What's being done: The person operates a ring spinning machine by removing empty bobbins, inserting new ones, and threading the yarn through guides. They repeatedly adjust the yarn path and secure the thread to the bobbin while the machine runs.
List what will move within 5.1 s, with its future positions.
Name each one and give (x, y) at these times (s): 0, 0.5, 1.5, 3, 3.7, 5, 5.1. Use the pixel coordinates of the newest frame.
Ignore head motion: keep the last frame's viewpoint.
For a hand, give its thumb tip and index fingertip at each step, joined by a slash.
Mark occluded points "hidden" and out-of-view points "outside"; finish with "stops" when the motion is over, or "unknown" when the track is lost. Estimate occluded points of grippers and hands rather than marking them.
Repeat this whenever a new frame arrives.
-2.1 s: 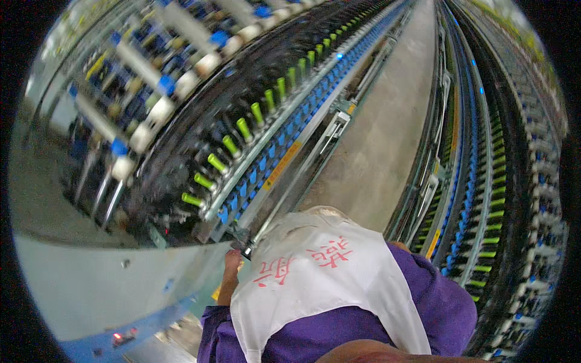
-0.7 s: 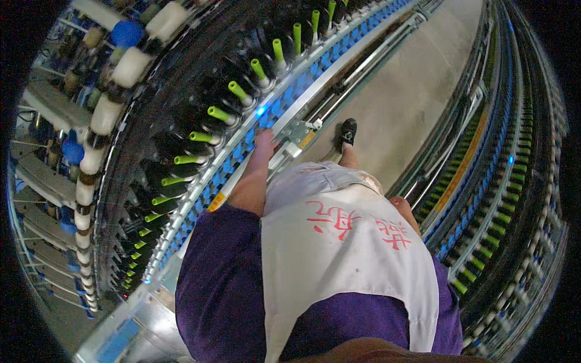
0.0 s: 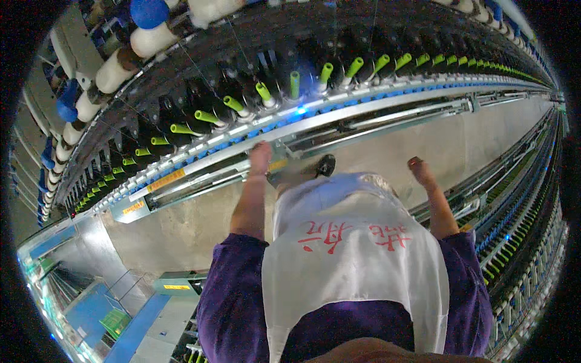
green bobbin with white yarn: (295, 86) (295, 86) (277, 63) (271, 95) (307, 108) (302, 120) (290, 126)
left hand: (269, 145)/(269, 147) (294, 125)/(292, 123) (290, 39)/(276, 39) (311, 110)/(304, 94) (325, 119)/(324, 113) (268, 134)/(276, 114) (256, 134)/(262, 115)
right hand: (408, 164)/(408, 164) (398, 189)/(399, 186) (356, 134)/(353, 128) (355, 123)/(352, 118) (339, 146)/(341, 143) (484, 127)/(485, 123) (511, 158)/(510, 156)

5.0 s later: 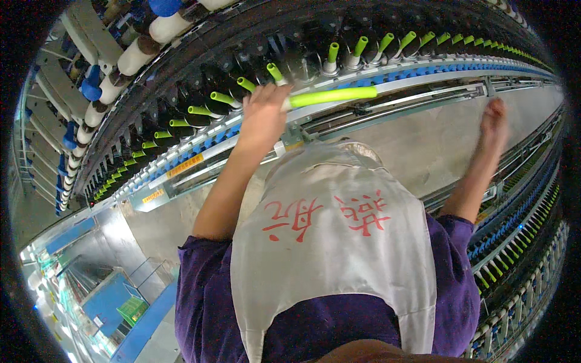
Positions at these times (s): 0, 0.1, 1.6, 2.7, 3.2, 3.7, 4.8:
green bobbin with white yarn: (313, 97) (302, 104) (311, 103) (283, 88) (253, 108) (215, 116) (264, 110)
left hand: (281, 110)/(287, 91) (269, 111)/(275, 93) (292, 132)/(288, 115) (312, 137)/(303, 96) (227, 106)/(244, 98) (197, 113)/(207, 110) (254, 97)/(267, 92)
right hand: (494, 105)/(495, 102) (523, 139)/(522, 137) (415, 60)/(412, 57) (323, 129)/(321, 122) (362, 122)/(364, 123) (473, 143)/(471, 144) (347, 129)/(344, 134)

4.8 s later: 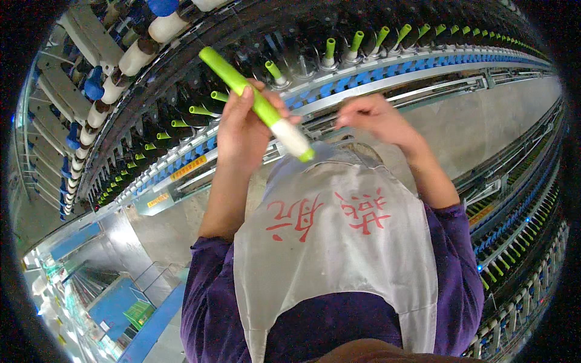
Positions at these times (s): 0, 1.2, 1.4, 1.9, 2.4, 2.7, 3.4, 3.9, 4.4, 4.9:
green bobbin with white yarn: (259, 104) (201, 169) (192, 176) (202, 173) (181, 156) (221, 127) (240, 126) (231, 131) (216, 206) (230, 229)
left hand: (248, 91)/(261, 86) (193, 168)/(198, 161) (192, 172)/(189, 169) (203, 168)/(200, 167) (194, 149)/(185, 143) (242, 118)/(229, 111) (267, 123)/(258, 110) (251, 134)/(252, 114) (219, 195)/(217, 196) (231, 220)/(228, 220)
right hand: (345, 121)/(342, 127) (343, 101)/(343, 101) (326, 84)/(323, 72) (321, 77)/(318, 71) (339, 97)/(336, 95) (365, 111)/(363, 110) (317, 121)/(317, 117) (370, 118)/(372, 114) (387, 139)/(389, 135) (352, 120)/(351, 110)

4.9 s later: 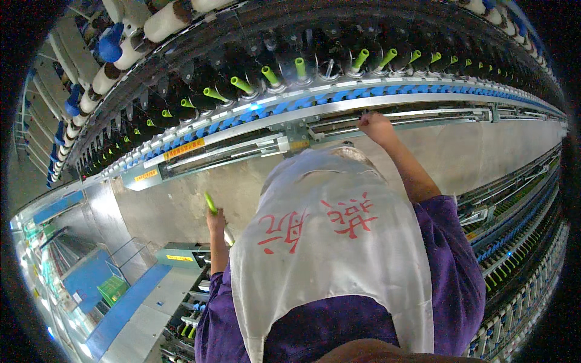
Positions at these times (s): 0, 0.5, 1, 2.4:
green bobbin with white yarn: (219, 218) (220, 187) (222, 184) (211, 126)
left hand: (221, 209)/(218, 209) (226, 182)/(224, 179) (229, 178)/(226, 175) (200, 108)/(209, 99)
right hand: (361, 129)/(362, 119) (327, 85)/(329, 77) (328, 78)/(328, 76) (298, 147)/(298, 155)

